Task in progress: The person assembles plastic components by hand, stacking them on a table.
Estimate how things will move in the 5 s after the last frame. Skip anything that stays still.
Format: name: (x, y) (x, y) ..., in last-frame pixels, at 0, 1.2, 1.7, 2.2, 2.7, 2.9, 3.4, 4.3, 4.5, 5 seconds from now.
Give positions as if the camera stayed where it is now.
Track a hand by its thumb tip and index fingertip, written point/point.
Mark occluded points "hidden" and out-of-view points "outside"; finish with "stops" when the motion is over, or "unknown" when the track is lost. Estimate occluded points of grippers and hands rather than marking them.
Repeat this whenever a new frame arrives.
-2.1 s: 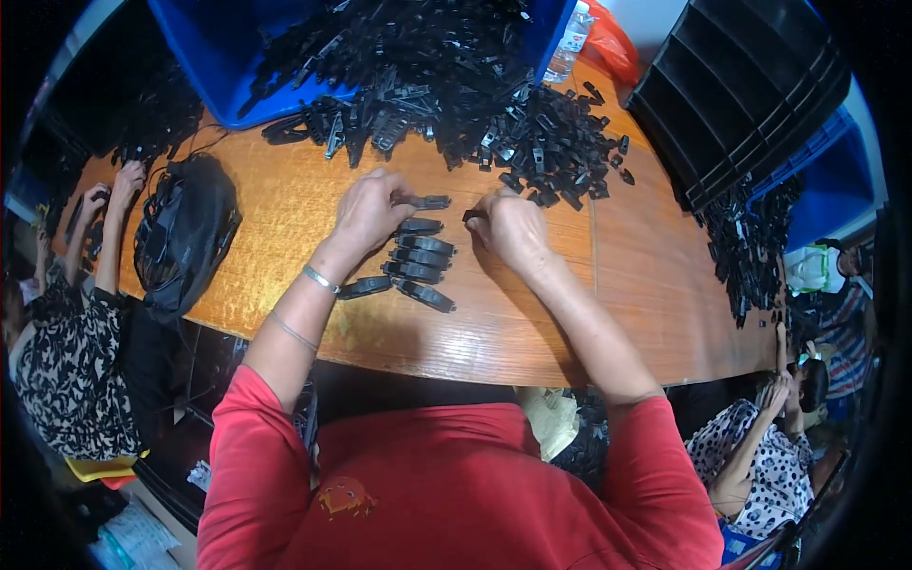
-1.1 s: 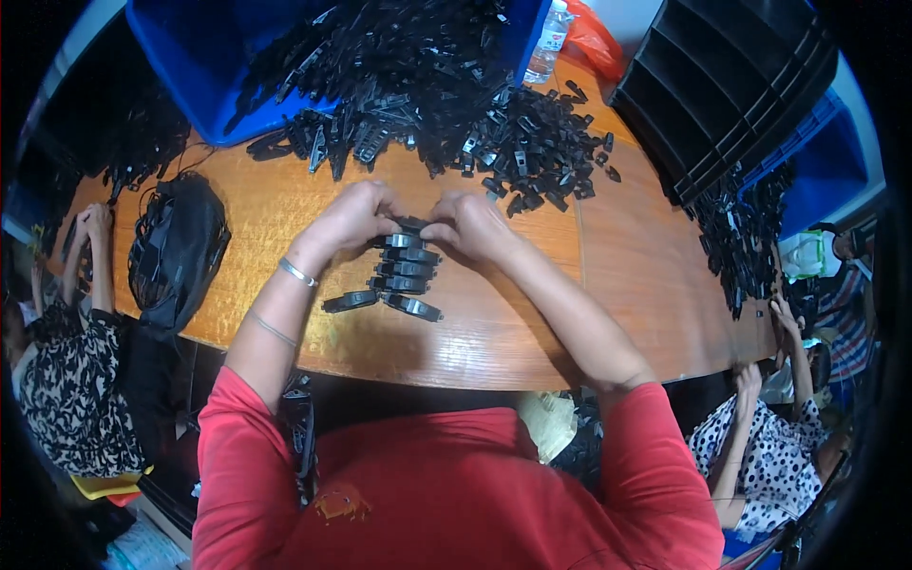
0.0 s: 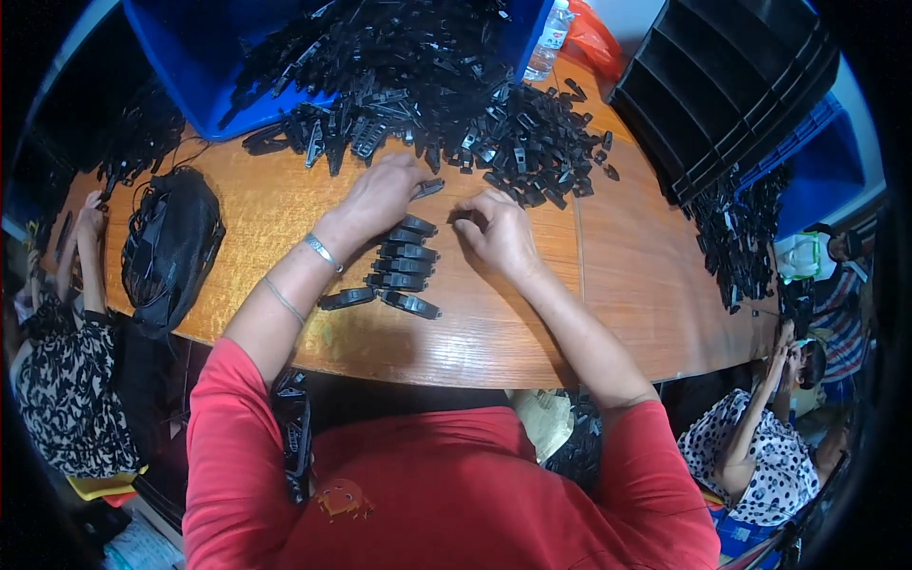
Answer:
long black plastic clip body: (426, 188) (415, 207) (363, 226) hidden hidden hidden hidden hidden hidden hidden
small black plastic cap: (459, 217) (434, 208) (375, 224) hidden hidden hidden hidden hidden hidden hidden
bunch of assembled black clips: (402, 268) (402, 268) (386, 286) (254, 402) hidden hidden hidden hidden hidden hidden
black crate of assembled clips: hidden hidden (244, 395) (244, 395) (244, 395) (244, 395) (244, 395) (244, 395) (245, 400) (247, 423)
left hand: (419, 191)/(423, 179) (403, 226)/(397, 199) (408, 313)/(375, 232) (275, 419)/(229, 370) (294, 432)/(277, 416) (304, 429)/(266, 415) (309, 378)/(259, 380) (324, 454)/(302, 438) (315, 463)/(306, 456) (322, 480)/(323, 481)
right hand: (459, 221)/(461, 206) (428, 210)/(435, 199) (385, 238)/(380, 210) (249, 373)/(233, 341) (379, 305)/(372, 297) (384, 310)/(377, 304) (398, 313)/(379, 308) (384, 308)/(374, 304) (385, 308)/(375, 305) (394, 298)/(382, 294)

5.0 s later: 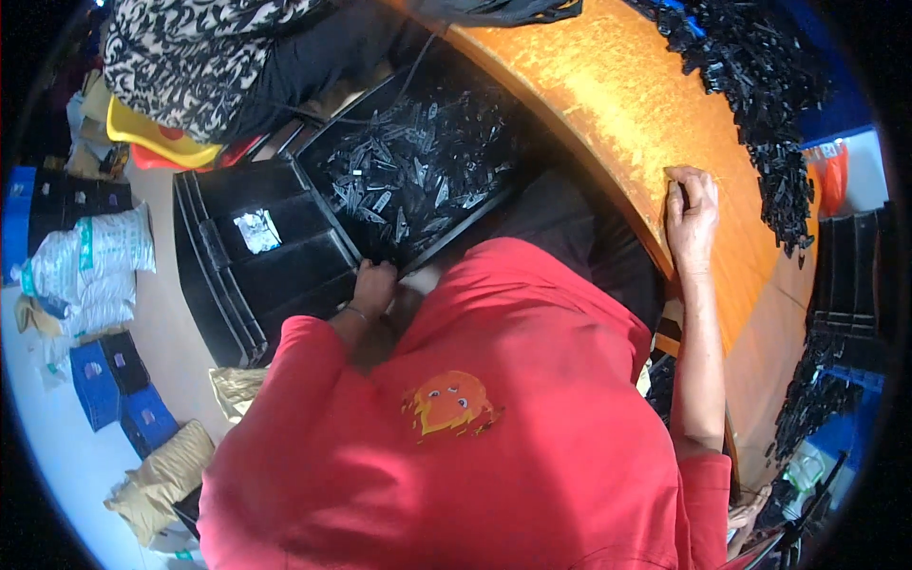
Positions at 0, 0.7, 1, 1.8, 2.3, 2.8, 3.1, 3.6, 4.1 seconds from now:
black crate of assembled clips: (410, 168) (417, 179) (415, 174) (409, 187) (409, 191) (416, 186) (461, 184) stops
empty black crate: (261, 256) (269, 264) (282, 274) stops
left hand: (390, 284)/(389, 284) (390, 314)/(384, 298) (401, 304)/(392, 288) (388, 305)/(383, 306) (378, 319)/(372, 321) (404, 289)/(393, 284) (429, 258)/(414, 254) (630, 31)/(629, 0) (644, 17)/outside
right hand: (677, 185)/(672, 174) (673, 187)/(670, 179) (673, 184)/(669, 179) (668, 185)/(666, 177) (666, 176)/(666, 172) (661, 183)/(663, 182) (659, 185)/(662, 182) (651, 194)/(652, 180) (630, 174)/(625, 158)

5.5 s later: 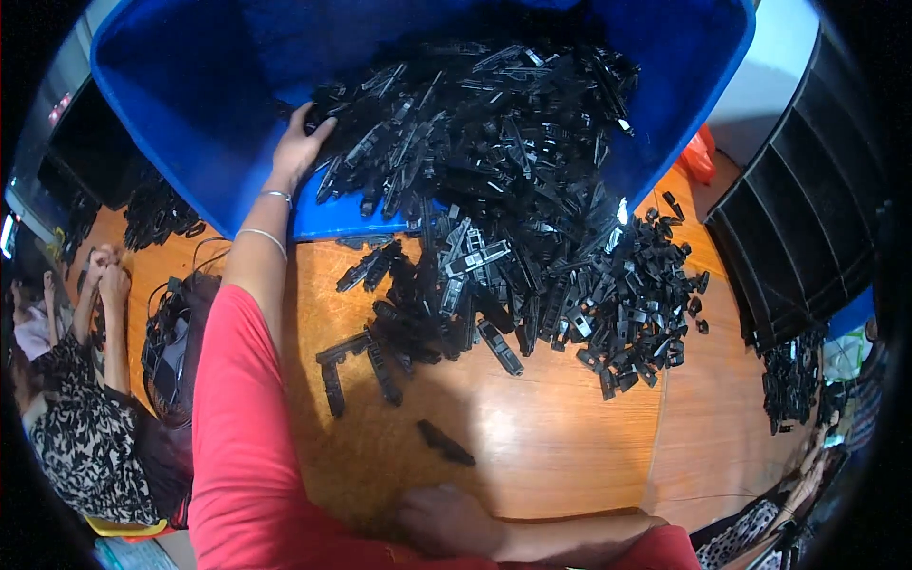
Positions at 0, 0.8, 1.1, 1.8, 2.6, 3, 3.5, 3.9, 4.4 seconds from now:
heap of long black plastic parts: (463, 185) (453, 206) (446, 205) (465, 208) (441, 269) (423, 333) stops
left hand: (339, 122)/(314, 103) (367, 200)/(372, 185) (291, 106)/(271, 101) (371, 110)/(378, 110) (360, 260)/(364, 223) (322, 456)/(317, 433) (325, 461)/(324, 454) (329, 464)/(330, 459) (328, 464)/(329, 460)
right hand: (409, 530)/(401, 517) (414, 519)/(403, 507) (419, 524)/(410, 512) (411, 527)/(406, 515) (406, 503)/(397, 501) (409, 499)/(397, 495) (400, 485)/(397, 481) stops

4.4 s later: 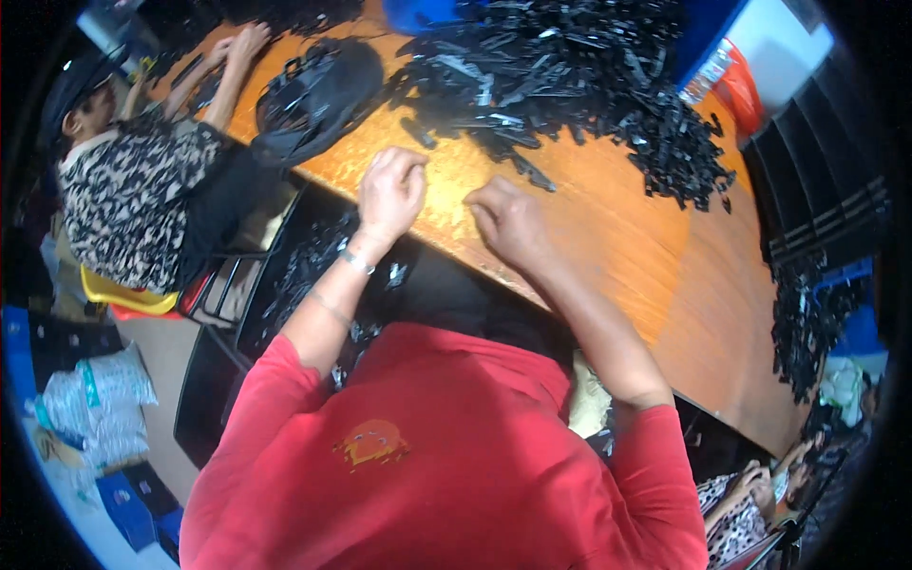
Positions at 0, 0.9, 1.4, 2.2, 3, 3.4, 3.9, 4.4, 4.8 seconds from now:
long black plastic clip body: hidden (481, 153) (470, 184) (482, 200) (479, 209) (479, 225) (477, 238) (481, 234) (469, 230)
small black plastic cap: hidden (638, 188) (576, 177) (547, 233) (510, 221) (504, 240) (509, 247) (507, 237) (485, 232)
left hand: (417, 168)/(420, 165) (474, 163)/(487, 142) (460, 187)/(464, 154) (472, 198)/(488, 181) (470, 217)/(472, 200) (472, 224)/(470, 216) (465, 245)/(468, 227) stops
right hand: (475, 208)/(472, 203) (645, 199)/(645, 190) (575, 176)/(590, 177) (544, 241)/(552, 229) (510, 235)/(517, 219) (508, 256)/(514, 236) (509, 263)/(516, 243) (513, 248)/(514, 231) (486, 242)/(497, 239)

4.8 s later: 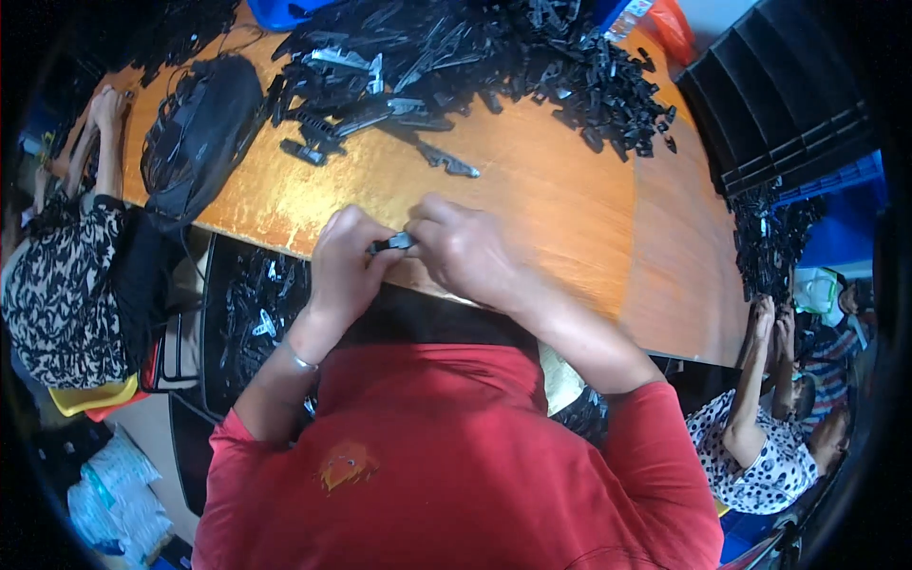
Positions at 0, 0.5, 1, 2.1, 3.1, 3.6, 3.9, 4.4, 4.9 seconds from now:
long black plastic clip body: (447, 161) (447, 161) (427, 163) (308, 262) hidden hidden hidden hidden hidden
small black plastic cap: hidden (591, 141) (550, 159) (332, 265) hidden hidden hidden hidden hidden
long black plastic clip body: hidden hidden hidden (404, 130) (438, 188) (423, 203) (424, 202) hidden hidden
small black plastic cap: hidden hidden hidden (562, 160) (489, 205) (451, 204) (442, 199) hidden hidden
long black plastic clip body: (302, 152) (302, 152) (302, 152) (302, 152) (302, 152) (302, 152) (302, 152) (302, 152) (336, 176)
left hand: (392, 256)/(386, 243) (361, 212)/(368, 183) (443, 184)/(444, 161) (294, 259)/(294, 241) (407, 183)/(414, 165) (415, 211)/(411, 196) (424, 210)/(418, 197) (259, 232)/(259, 206) (343, 185)/(335, 171)
right hand: (412, 253)/(424, 246) (576, 157)/(580, 149) (545, 168)/(553, 148) (422, 232)/(425, 218) (491, 213)/(492, 208) (458, 213)/(460, 200) (445, 209)/(447, 194) (563, 131)/(562, 118) (518, 156)/(525, 140)

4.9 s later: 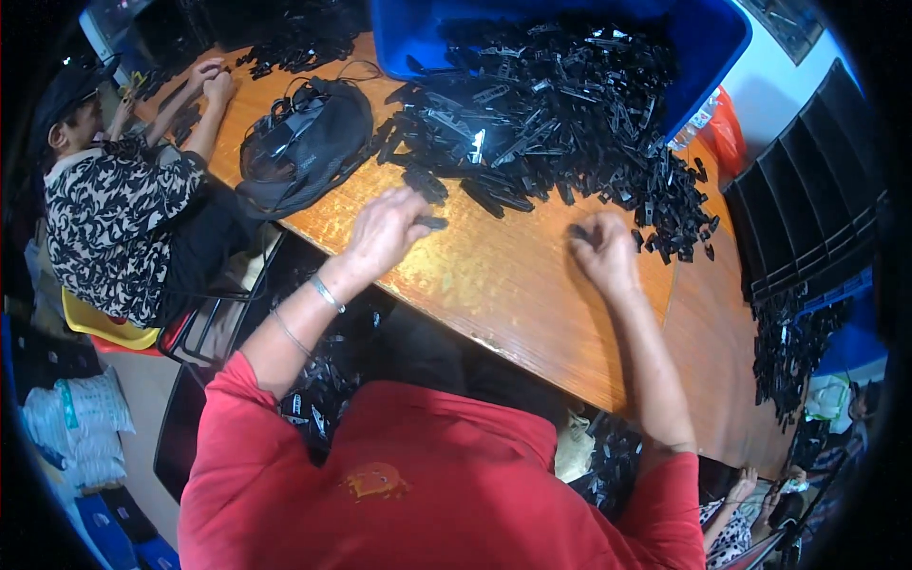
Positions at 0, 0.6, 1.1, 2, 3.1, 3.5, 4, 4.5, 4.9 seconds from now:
long black plastic clip body: (426, 222) (449, 250) (443, 247) (453, 246) hidden hidden hidden hidden hidden
small black plastic cap: (579, 234) (484, 251) (461, 248) (481, 247) hidden hidden hidden hidden hidden
long black plastic clip body: (426, 184) (426, 184) (426, 184) (426, 184) (426, 192) (458, 221) (445, 249) (450, 251) (379, 275)
small black plastic cap: hidden (587, 218) (587, 218) (587, 218) (563, 242) (543, 252) (506, 272) (476, 246) (402, 279)
left hand: (425, 232)/(423, 218) (438, 260)/(436, 245) (439, 258)/(439, 244) (442, 254)/(439, 243) (414, 200)/(418, 184) (451, 233)/(447, 197) (443, 257)/(441, 243) (441, 262)/(439, 246) (359, 280)/(363, 267)
right hand: (577, 243)/(585, 229) (488, 262)/(494, 248) (471, 256)/(480, 252) (482, 259)/(485, 244) (572, 253)/(571, 244) (544, 263)/(547, 254) (505, 281)/(511, 268) (474, 256)/(480, 243) (517, 263)/(522, 257)

